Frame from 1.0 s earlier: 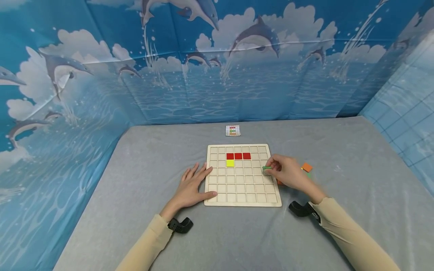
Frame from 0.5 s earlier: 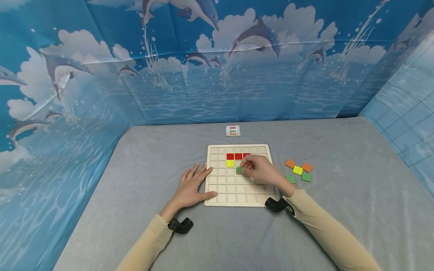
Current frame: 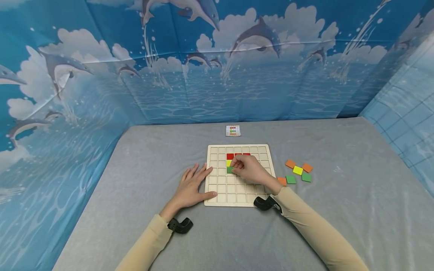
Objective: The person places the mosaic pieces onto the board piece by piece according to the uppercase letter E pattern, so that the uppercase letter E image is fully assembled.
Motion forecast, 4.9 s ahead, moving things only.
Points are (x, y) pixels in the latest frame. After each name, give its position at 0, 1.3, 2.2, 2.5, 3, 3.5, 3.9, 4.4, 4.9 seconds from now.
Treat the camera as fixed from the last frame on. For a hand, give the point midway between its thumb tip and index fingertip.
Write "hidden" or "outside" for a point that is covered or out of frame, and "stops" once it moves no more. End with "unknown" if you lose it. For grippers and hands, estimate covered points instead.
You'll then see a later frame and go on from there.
green square tile: (291, 179) (291, 179) (291, 179) (289, 177) (291, 178) (291, 177) (290, 175) (283, 168) (258, 169)
right hand: (238, 170) (240, 175) (288, 168) (293, 178) (296, 180) (296, 178) (296, 176) (288, 170) (267, 169)

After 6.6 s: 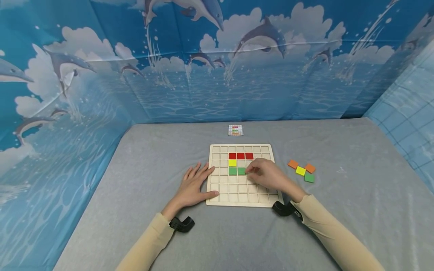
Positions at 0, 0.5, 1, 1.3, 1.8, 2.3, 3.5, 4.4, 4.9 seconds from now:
green square tile: (310, 178) (310, 178) (310, 178) (309, 176) (311, 178) (308, 178) (254, 169) (250, 171) (250, 171)
right hand: (254, 175) (277, 172) (302, 173) (309, 176) (314, 180) (311, 180) (262, 169) stops

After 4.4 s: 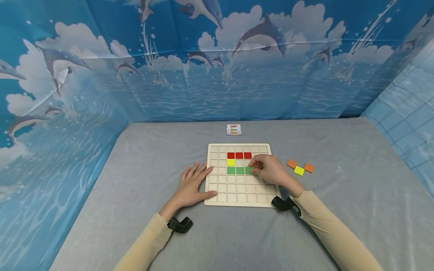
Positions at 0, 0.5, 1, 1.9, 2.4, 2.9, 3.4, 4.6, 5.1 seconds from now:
yellow square tile: (299, 171) (299, 171) (299, 171) (298, 172) (296, 175) (294, 175) (287, 171) (233, 175) (231, 178)
right hand: (256, 170) (259, 170) (285, 169) (307, 175) (305, 178) (300, 177) (291, 172) (241, 175) (239, 177)

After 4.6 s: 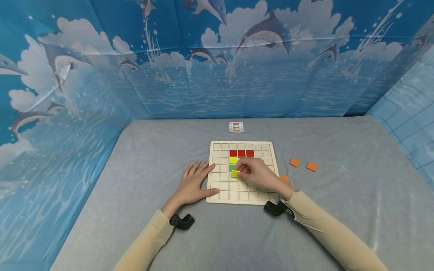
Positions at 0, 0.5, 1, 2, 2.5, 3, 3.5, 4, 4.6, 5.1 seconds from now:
orange square tile: (285, 179) (285, 179) (285, 179) (285, 179) (285, 179) (285, 179) (286, 182) (289, 183) (278, 176) (246, 184)
right hand: (243, 174) (241, 176) (242, 176) (243, 180) (259, 180) (284, 181) (293, 184) (296, 185) (283, 179) (254, 185)

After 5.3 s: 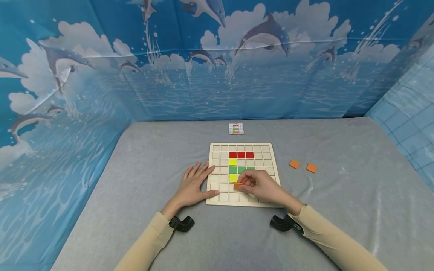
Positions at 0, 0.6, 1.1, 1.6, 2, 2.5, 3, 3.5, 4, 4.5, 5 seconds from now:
orange square tile: (294, 164) (294, 164) (294, 164) (294, 164) (294, 164) (295, 164) (295, 164) (295, 166) (295, 165) (275, 169) (248, 184)
right hand: (246, 187) (241, 187) (241, 188) (241, 191) (256, 181) (285, 166) (298, 163) (300, 167) (299, 167) (280, 171) (256, 184)

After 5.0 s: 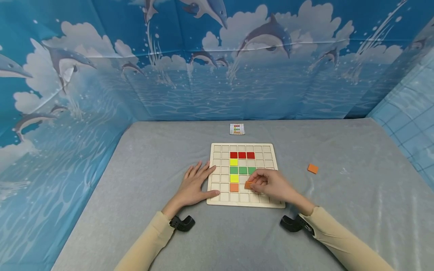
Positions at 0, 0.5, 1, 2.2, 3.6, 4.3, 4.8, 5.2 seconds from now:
orange square tile: (313, 169) (313, 169) (313, 169) (313, 169) (313, 170) (299, 172) (267, 180) (257, 184)
right hand: (257, 185) (252, 187) (252, 187) (283, 177) (318, 172) (305, 173) (271, 183) (262, 187)

